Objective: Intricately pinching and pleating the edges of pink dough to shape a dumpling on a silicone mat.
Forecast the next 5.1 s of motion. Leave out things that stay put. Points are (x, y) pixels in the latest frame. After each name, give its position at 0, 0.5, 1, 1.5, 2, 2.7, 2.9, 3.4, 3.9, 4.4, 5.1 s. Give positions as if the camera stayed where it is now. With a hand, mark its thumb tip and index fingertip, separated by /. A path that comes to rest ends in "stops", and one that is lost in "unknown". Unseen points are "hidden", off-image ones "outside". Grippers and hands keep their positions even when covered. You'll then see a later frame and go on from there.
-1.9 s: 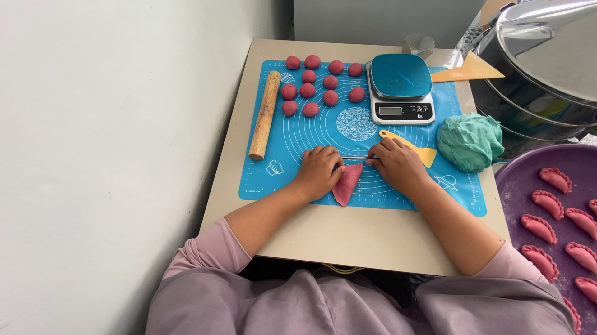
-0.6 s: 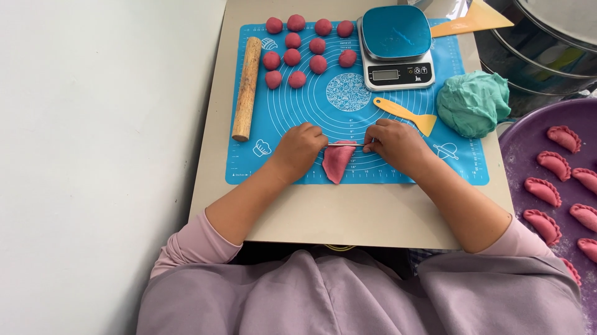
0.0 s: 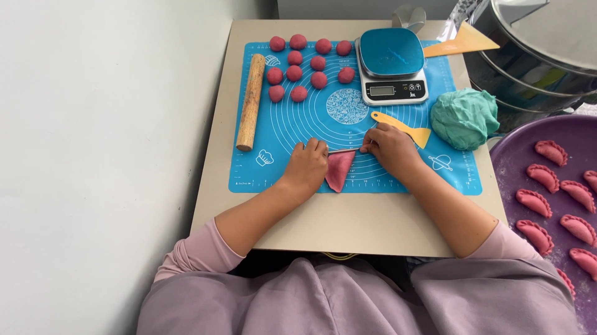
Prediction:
left hand: (320, 157)/(320, 157) (320, 143)/(324, 138) (318, 146)/(326, 144) (316, 149)/(323, 151) (317, 154)/(325, 139) (319, 157)/(320, 155) (316, 156)/(318, 155) (313, 151)/(318, 148) (319, 159)/(325, 150) (314, 154)/(318, 155) (319, 157)/(321, 157)
right hand: (365, 145)/(366, 144) (372, 143)/(370, 146) (374, 153)/(370, 156) (371, 159)/(368, 158) (372, 148)/(369, 149) (367, 148)/(367, 148) (367, 146)/(367, 145) (365, 144)/(364, 144) (366, 150)/(365, 150) (363, 143)/(363, 142) (360, 145)/(363, 143)

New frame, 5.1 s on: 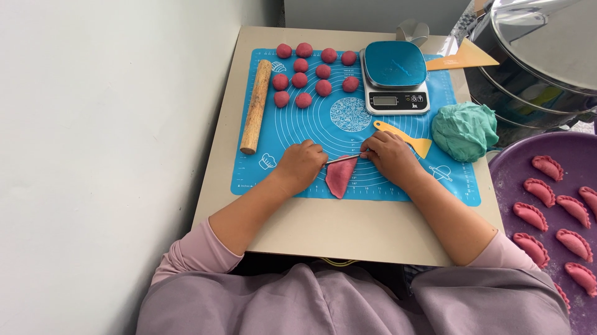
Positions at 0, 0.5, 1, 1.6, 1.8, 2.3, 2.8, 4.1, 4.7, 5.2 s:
pink half-moon dumpling: (340, 176) (340, 176) (342, 177) (337, 179) (335, 179) (359, 145) (346, 165) (341, 157) stops
thin metal rod: (355, 156) (363, 141) (360, 133) stops
left hand: (321, 163)/(322, 162) (331, 156)/(336, 142) (346, 175)/(349, 160) (322, 146)/(332, 139) (323, 146)/(333, 140) (327, 148)/(339, 142) (348, 169)/(348, 154) (347, 161)/(342, 152) stops
right hand: (361, 152)/(364, 150) (372, 137)/(376, 140) (374, 134)/(372, 133) (346, 183)/(339, 172) (342, 183)/(335, 172) (365, 142)/(359, 137) (352, 157)/(351, 150) (352, 160)/(353, 166) (349, 161)/(351, 169) (348, 171)/(340, 168)

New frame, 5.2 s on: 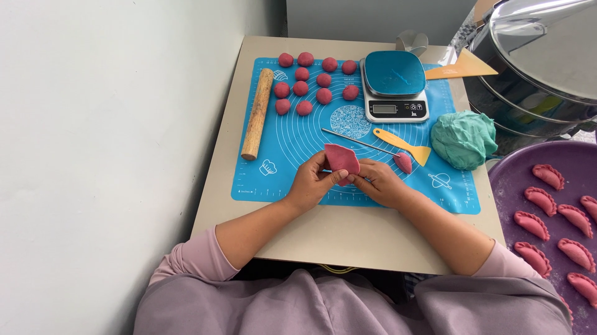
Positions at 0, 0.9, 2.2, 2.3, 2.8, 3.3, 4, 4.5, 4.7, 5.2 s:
pink half-moon dumpling: (342, 163) (342, 163) (343, 164) (342, 165) (346, 169) (350, 174) (353, 176) stops
left hand: (347, 170)/(343, 160) (347, 170)/(342, 160) (350, 173)/(345, 163) (349, 172)/(346, 162) (351, 178)/(348, 168) (354, 186)/(353, 172) stops
right hand: (348, 177)/(340, 174) (343, 181)/(340, 175) (353, 172)/(356, 178) (352, 172)/(356, 178) (353, 173)/(358, 179) (353, 173)/(361, 180) (354, 169)/(362, 177) (356, 171)/(361, 172) (357, 168)/(363, 177) (356, 163)/(365, 174)

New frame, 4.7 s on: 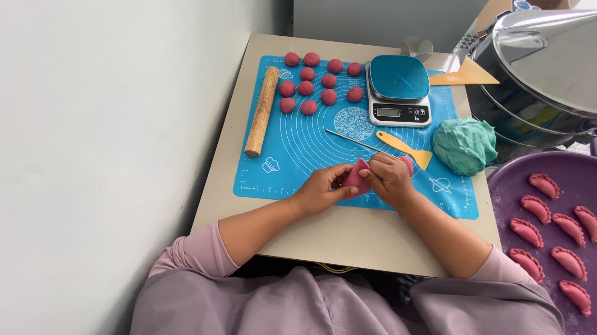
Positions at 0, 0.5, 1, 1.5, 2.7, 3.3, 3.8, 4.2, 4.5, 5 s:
pink half-moon dumpling: (357, 178) (355, 180) (352, 183) (353, 182) (357, 181) (353, 171) (352, 173) (351, 176) (348, 174) (345, 174)
right hand: (361, 169)/(366, 178) (360, 164)/(368, 175) (358, 163)/(359, 170) (359, 162)/(360, 167) (362, 170)/(359, 163) (359, 166)/(357, 168) (354, 169)/(358, 170) (354, 173)/(362, 176) stops

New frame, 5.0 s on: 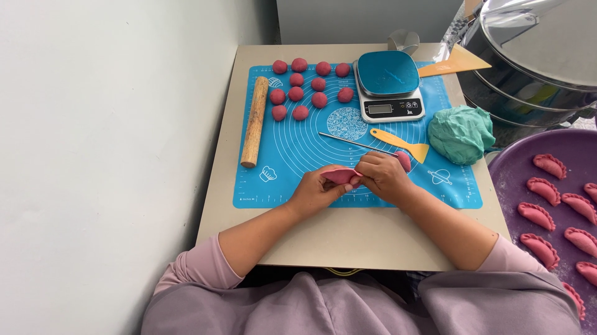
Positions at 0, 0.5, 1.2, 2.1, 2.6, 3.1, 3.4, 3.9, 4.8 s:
pink half-moon dumpling: (341, 176) (340, 173) (339, 171) (337, 166) (336, 165) (336, 165) (337, 165) (339, 168) (343, 171)
left hand: (352, 185)/(352, 172) (349, 183)/(350, 169) (349, 180)/(348, 166) (345, 174)/(346, 165) (343, 172)/(345, 164) (344, 173)/(346, 166) (344, 172)/(346, 165) (345, 175)/(346, 166) (348, 178)/(343, 166)
right hand: (349, 178)/(357, 179) (349, 176)/(357, 180) (350, 176)/(357, 182) (351, 174)/(350, 179) (348, 178)/(345, 178) (350, 176)/(350, 178) (349, 173)/(352, 175) (352, 170)/(358, 177) (350, 170)/(357, 179)

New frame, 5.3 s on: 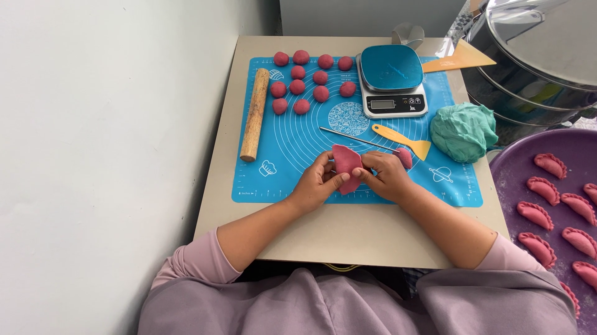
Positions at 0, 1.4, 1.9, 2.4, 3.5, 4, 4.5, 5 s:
pink half-moon dumpling: (348, 167) (354, 174) (354, 175) (355, 180) (356, 183) (357, 185) (356, 183) (353, 178)
left hand: (349, 175)/(346, 157) (355, 186)/(355, 167) (355, 188)/(355, 168) (356, 190)/(357, 170) (357, 192)/(358, 173) (358, 194)/(358, 175) (357, 190)/(357, 172) (353, 184)/(354, 168)
right hand: (353, 166)/(358, 174) (357, 161)/(358, 165) (357, 162)/(357, 161) (357, 164)/(359, 168) (357, 162)/(360, 166) (355, 168)/(359, 171) (357, 162)/(361, 169) (359, 155)/(359, 156)

